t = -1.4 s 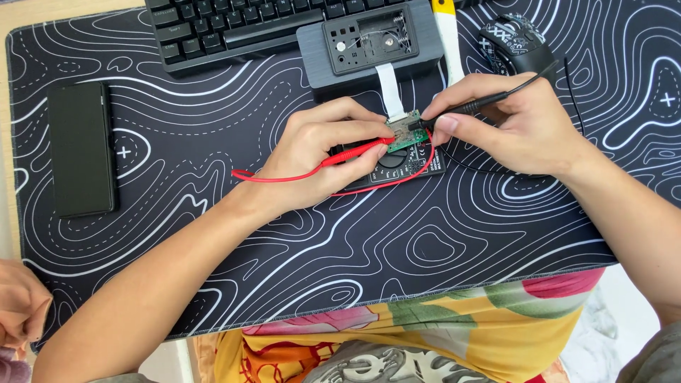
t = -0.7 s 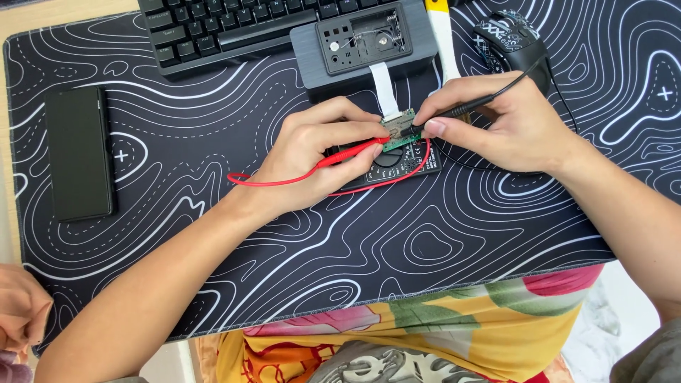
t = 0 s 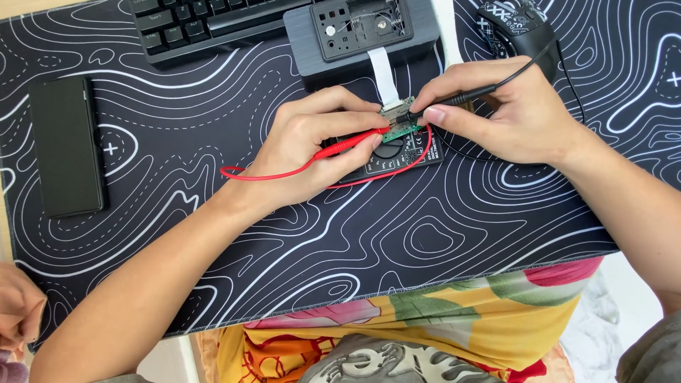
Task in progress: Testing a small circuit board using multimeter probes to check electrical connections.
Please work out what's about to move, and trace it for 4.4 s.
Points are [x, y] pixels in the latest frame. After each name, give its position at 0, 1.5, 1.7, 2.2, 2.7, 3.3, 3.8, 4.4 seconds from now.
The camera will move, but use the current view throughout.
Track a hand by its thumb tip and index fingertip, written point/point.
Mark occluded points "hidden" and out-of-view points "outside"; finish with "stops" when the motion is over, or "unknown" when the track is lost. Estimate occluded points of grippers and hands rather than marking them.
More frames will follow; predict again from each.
black multimeter probe: [455, 100] [462, 90] [460, 95] [465, 89] [461, 93] [459, 99] [459, 102] [455, 106]
right hand: [425, 112]/[414, 108] [433, 102]/[423, 97] [428, 108]/[416, 101] [432, 104]/[419, 99] [434, 101]/[425, 96] [425, 114]/[422, 101] [424, 116]/[423, 105] [421, 120]/[418, 106]

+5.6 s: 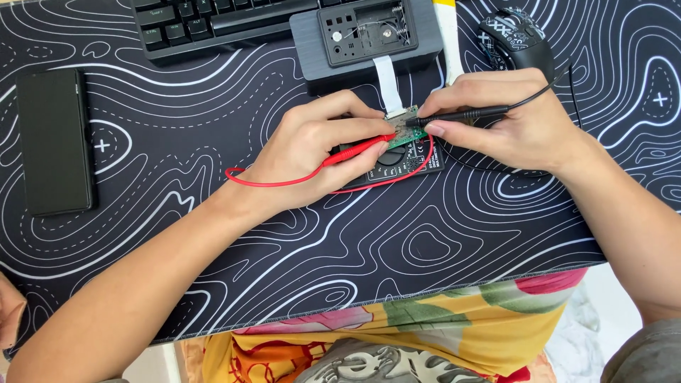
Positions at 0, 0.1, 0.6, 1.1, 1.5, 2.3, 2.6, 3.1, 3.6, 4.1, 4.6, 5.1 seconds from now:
black multimeter probe: [461, 116] [462, 116] [463, 119] [463, 116] [462, 118] [464, 116] [458, 121] [463, 117] [459, 123] [462, 121] [466, 120] [465, 129]
right hand: [429, 130]/[424, 114] [430, 130]/[425, 114] [430, 132]/[424, 116] [432, 130]/[426, 115] [429, 133]/[423, 117] [429, 129]/[426, 118] [427, 135]/[422, 121] [433, 133]/[426, 118] [431, 135]/[425, 121] [434, 134]/[430, 122] [438, 134]/[434, 120] [433, 144]/[429, 131]

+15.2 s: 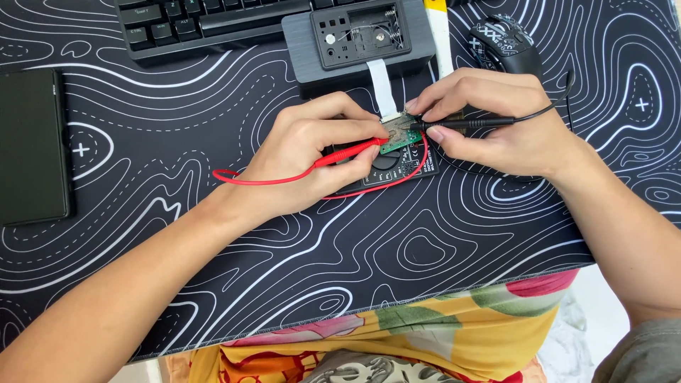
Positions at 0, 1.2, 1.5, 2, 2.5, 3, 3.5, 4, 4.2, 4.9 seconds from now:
black multimeter probe: [468, 123] [441, 181] [447, 168] [424, 97] [428, 94] [428, 96] [428, 97] [449, 75] [442, 81] [520, 15]
right hand: [426, 132]/[431, 123] [415, 192]/[410, 177] [423, 185]/[418, 170] [407, 153]/[401, 106] [403, 147]/[401, 107] [406, 147]/[399, 110] [409, 151]/[403, 110] [421, 129]/[418, 88] [420, 131]/[415, 97] [487, 65]/[492, 14]

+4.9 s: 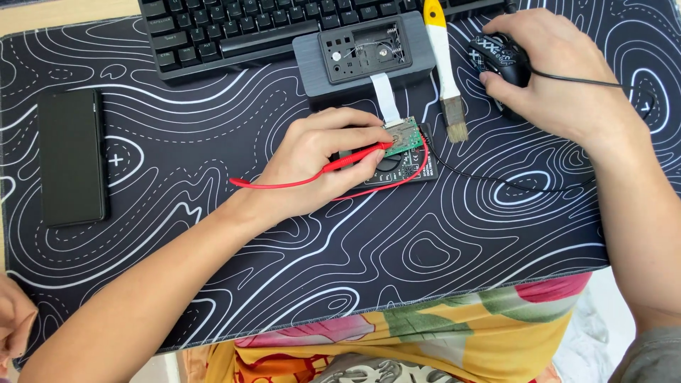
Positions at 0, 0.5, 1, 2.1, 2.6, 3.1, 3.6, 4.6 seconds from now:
black multimeter probe: [514, 30] [514, 16] [502, 14] [501, 18] [505, 19] [488, 85] [467, 113] [468, 114]
right hand: [485, 77]/[488, 29] [493, 71]/[487, 27] [487, 72]/[482, 34] [486, 70]/[480, 36] [491, 75]/[482, 35] [469, 84]/[447, 66] [440, 120]/[430, 114] [440, 124]/[429, 121]

